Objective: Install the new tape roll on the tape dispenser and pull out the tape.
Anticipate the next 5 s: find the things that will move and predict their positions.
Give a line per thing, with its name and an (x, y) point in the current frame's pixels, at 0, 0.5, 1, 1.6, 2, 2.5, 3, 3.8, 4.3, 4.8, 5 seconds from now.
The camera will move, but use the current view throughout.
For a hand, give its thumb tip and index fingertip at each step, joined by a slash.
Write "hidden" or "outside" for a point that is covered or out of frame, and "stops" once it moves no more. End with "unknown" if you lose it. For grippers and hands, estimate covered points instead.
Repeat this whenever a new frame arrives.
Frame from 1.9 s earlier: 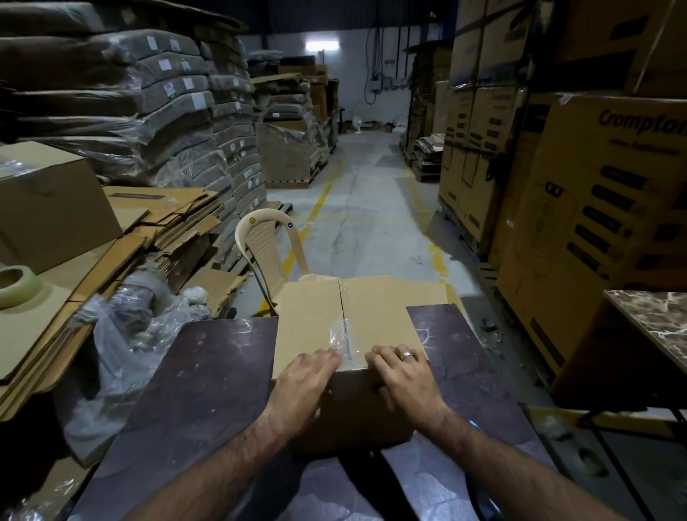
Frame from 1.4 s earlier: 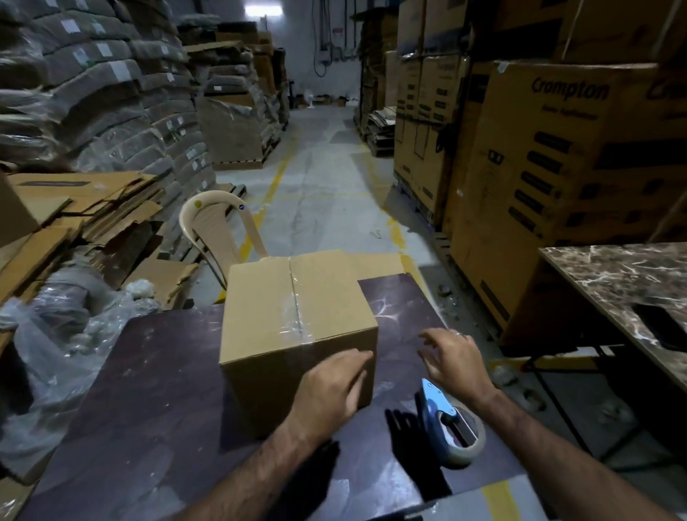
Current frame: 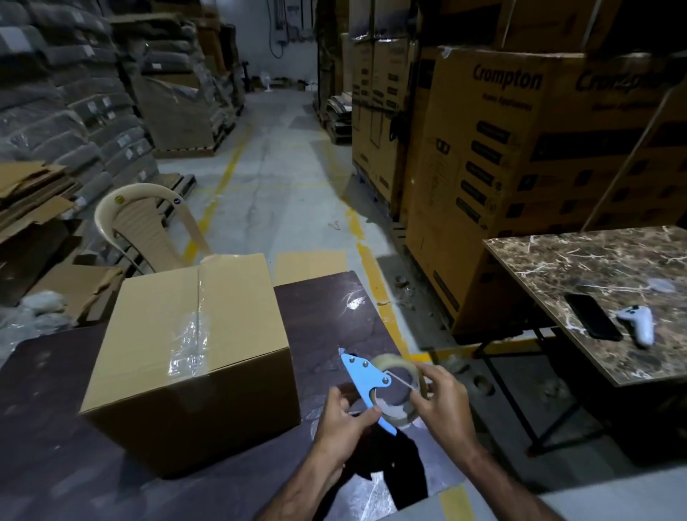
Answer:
blue tape dispenser with clear tape roll: (384, 390) (271, 322) (120, 329) (125, 327) (142, 326) (144, 327) (140, 331) stops
left hand: (379, 416)/(363, 397) (313, 353)/(282, 332) (193, 349)/(160, 318) (111, 337)/(123, 308) (144, 332)/(153, 323) (158, 342)/(158, 341) (159, 353)/(161, 352) (162, 377)/(158, 361) (161, 384)/(160, 364) (133, 295)/(132, 290) (192, 280)/(172, 266)
right hand: (411, 391)/(408, 365) (335, 299)/(337, 275) (180, 276)/(205, 258) (165, 281)/(184, 259) (172, 289)/(190, 266) (178, 290)/(192, 269) (172, 289)/(189, 270) (176, 363)/(183, 331) (176, 358)/(178, 354) (182, 363)/(180, 359) (189, 363)/(179, 349)

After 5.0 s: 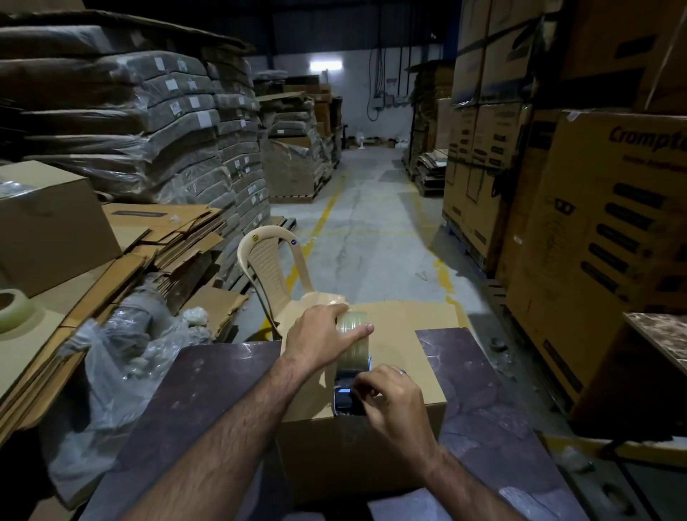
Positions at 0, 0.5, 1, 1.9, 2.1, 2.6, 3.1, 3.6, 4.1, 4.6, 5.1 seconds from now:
left hand: (372, 322)/(346, 306) (367, 320)/(351, 312) (370, 312)/(353, 327) (383, 343)/(342, 308) (380, 337)/(344, 307) (374, 326)/(360, 310) (369, 321)/(362, 332) (382, 333)/(357, 307) (368, 321)/(358, 320) (372, 323)/(362, 333) (374, 316)/(366, 329)
right hand: (359, 398)/(357, 384) (353, 397)/(357, 394) (359, 403)/(359, 402) (358, 424)/(359, 416) (360, 419)/(356, 390) (353, 414)/(354, 422) (357, 441)/(361, 448) (362, 447)/(359, 456) (359, 447)/(354, 458) (354, 461)/(348, 470) (358, 479)/(353, 485)

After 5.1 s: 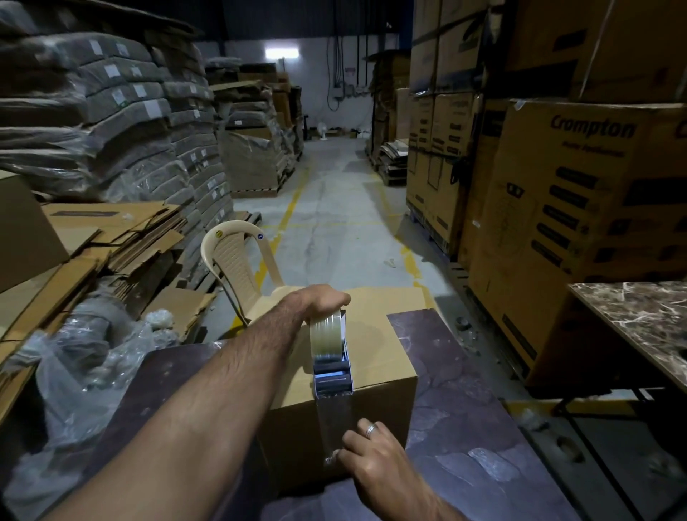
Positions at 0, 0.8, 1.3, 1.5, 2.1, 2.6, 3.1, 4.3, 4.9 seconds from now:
left hand: (345, 301)/(338, 315) (308, 460)/(327, 434) (329, 472)/(326, 450) (328, 473)/(326, 450) (331, 460)/(327, 457) (329, 455)/(329, 452) (331, 460)/(331, 448) (331, 450)/(332, 444) (330, 442)/(332, 444)
right hand: (338, 455)/(334, 462) (348, 459)/(342, 458) (356, 467)/(339, 460) (356, 467)/(340, 460) (359, 472)/(339, 455) (370, 449)/(361, 409) (352, 448)/(349, 445) (347, 445)/(352, 449) (347, 433)/(352, 434)

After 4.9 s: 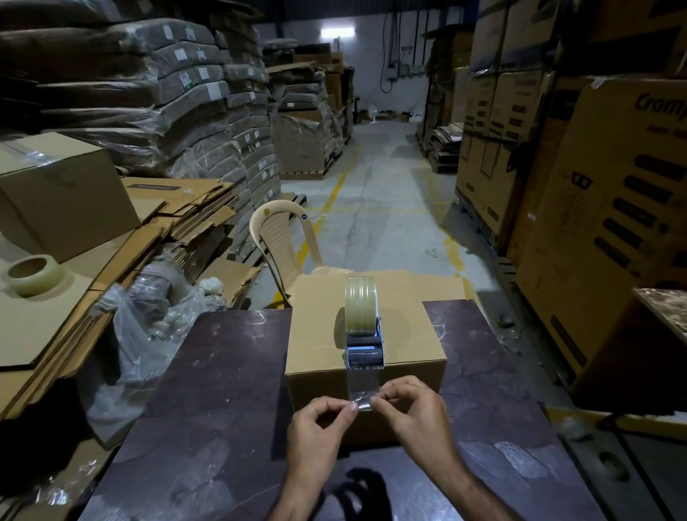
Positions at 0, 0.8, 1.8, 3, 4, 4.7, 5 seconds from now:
left hand: (355, 407)/(357, 409) (358, 401)/(359, 407) (362, 394)/(357, 407) (358, 392)/(349, 403) (327, 379)/(347, 407) (305, 377)/(323, 391) (352, 386)/(355, 402)
right hand: (372, 402)/(376, 402) (368, 398)/(370, 401) (363, 401)/(393, 383) (371, 387)/(394, 384) (365, 391)/(384, 376) (369, 382)/(387, 367) (367, 392)/(388, 374)

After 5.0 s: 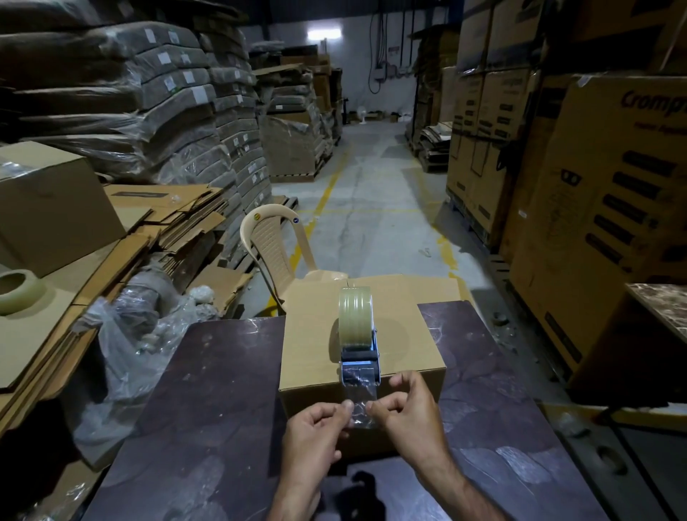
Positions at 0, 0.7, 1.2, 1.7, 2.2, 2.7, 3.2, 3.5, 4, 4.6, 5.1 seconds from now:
left hand: (349, 400)/(353, 417) (347, 407)/(351, 423) (341, 403)/(356, 422) (355, 415)/(361, 425) (356, 414)/(363, 428) (356, 414)/(361, 429) (357, 414)/(362, 425) (355, 407)/(361, 421) (358, 411)/(362, 425) (335, 352)/(334, 361) (351, 325)/(354, 323)
right hand: (365, 406)/(386, 387) (366, 407)/(386, 390) (369, 410)/(389, 393) (366, 415)/(389, 393) (369, 419)/(393, 396) (366, 411)/(391, 389) (368, 411)/(387, 387) (368, 411)/(387, 387) (371, 415)/(395, 390) (399, 350)/(400, 348) (379, 340)/(370, 323)

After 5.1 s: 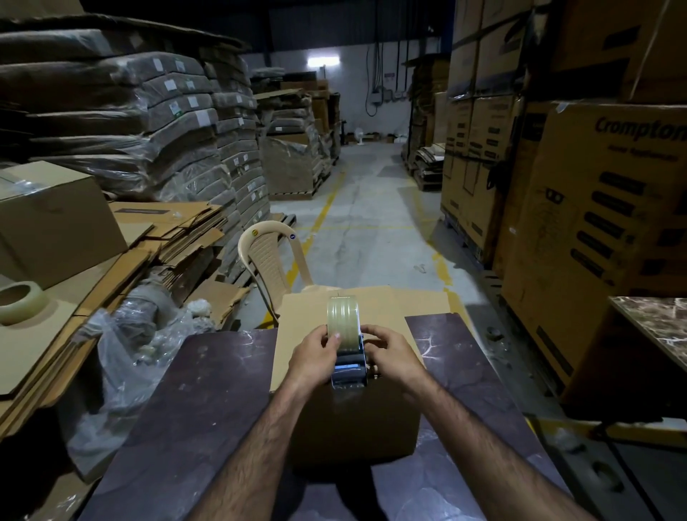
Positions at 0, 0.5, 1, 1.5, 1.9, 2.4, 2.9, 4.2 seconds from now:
blue tape dispenser with clear tape roll: (346, 341) (354, 344) (412, 337) (491, 371) (492, 404) (483, 434) (492, 444) (490, 448)
left hand: (338, 330)/(341, 329) (341, 331)/(348, 323) (390, 336)/(407, 331) (461, 361)/(480, 365) (472, 386)/(481, 400) (463, 428)/(462, 436) (475, 441)/(468, 446) (475, 438)/(461, 450)
right hand: (364, 344)/(356, 329) (368, 338)/(360, 329) (436, 324)/(430, 328) (509, 367)/(498, 357) (509, 394)/(509, 385) (514, 432)/(502, 433) (532, 453)/(510, 451) (552, 448)/(534, 457)

